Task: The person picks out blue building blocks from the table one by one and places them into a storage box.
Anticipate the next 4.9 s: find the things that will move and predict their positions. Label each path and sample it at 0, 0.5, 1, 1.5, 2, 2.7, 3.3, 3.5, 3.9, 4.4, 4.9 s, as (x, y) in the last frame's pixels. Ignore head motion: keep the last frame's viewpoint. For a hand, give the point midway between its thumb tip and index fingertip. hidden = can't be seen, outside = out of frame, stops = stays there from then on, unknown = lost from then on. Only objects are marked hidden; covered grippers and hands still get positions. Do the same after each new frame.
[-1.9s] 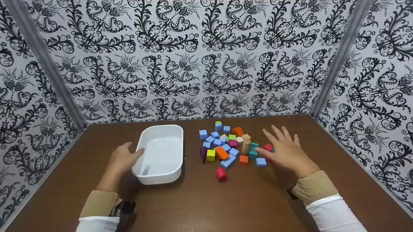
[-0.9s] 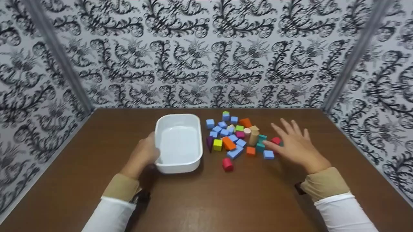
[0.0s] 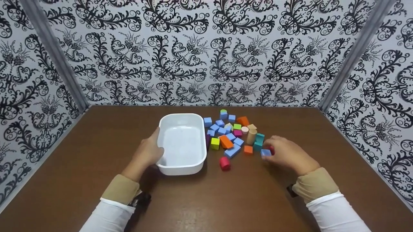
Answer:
small blue square block: (266, 153) (266, 155) (271, 150) (220, 129) (190, 148) (187, 155) (185, 160) stops
right hand: (264, 155) (264, 158) (268, 153) (218, 134) (187, 150) (184, 158) (184, 160) (183, 161) (183, 158) (206, 127) (226, 128)

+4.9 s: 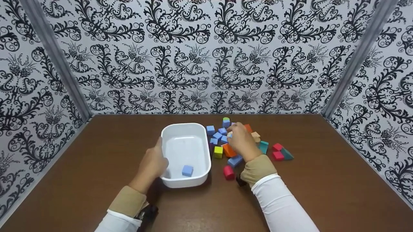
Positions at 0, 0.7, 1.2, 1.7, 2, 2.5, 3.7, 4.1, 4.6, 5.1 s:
small blue square block: hidden hidden (231, 135) (226, 129) (217, 130) (196, 143) (190, 161) stops
right hand: (228, 136) (232, 143) (233, 139) (222, 133) (213, 133) (196, 148) (190, 162) (190, 163) (190, 163) (188, 160)

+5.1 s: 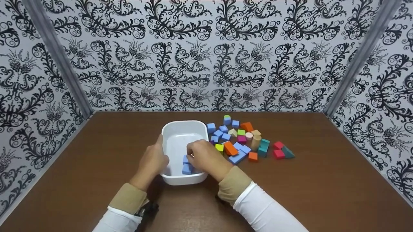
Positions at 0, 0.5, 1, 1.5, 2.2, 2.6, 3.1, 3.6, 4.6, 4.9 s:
small blue square block: (237, 146) (237, 146) (237, 146) hidden hidden (234, 143) (231, 138) (222, 133) (194, 157) (195, 162)
right hand: (188, 157) (200, 142) (231, 133) (238, 144) (236, 146) (237, 144) (232, 138) (219, 136) (194, 160) (194, 163)

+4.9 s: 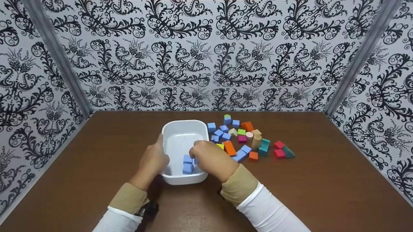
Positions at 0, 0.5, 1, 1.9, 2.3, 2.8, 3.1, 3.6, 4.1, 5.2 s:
small blue square block: (196, 161) (193, 165) (193, 166) (195, 168) stops
long blue rectangular block: (239, 156) (239, 156) (239, 156) (239, 156) (239, 156) (239, 156) (239, 156) (235, 159) (235, 159) (232, 147)
right hand: (195, 162) (191, 169) (190, 170) (190, 169) (196, 153) (233, 144) (238, 155) (237, 160) (238, 161) (232, 149)

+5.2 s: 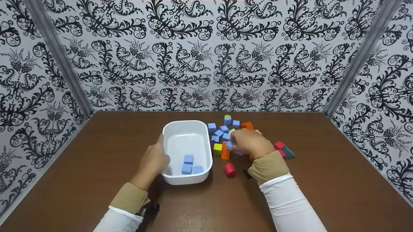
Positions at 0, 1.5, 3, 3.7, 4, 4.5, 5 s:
long blue rectangular block: (232, 147) (192, 150) (192, 163) stops
right hand: (232, 149) (191, 152) (188, 166) (187, 166) (188, 166) (191, 158) (208, 141)

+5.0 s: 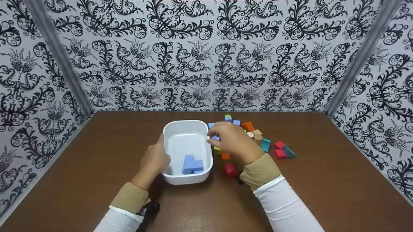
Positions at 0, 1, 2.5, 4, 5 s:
small blue square block: (249, 149) (249, 149) hidden (238, 139) (220, 138)
right hand: (209, 141) (243, 144) (250, 150) (241, 142) (219, 141)

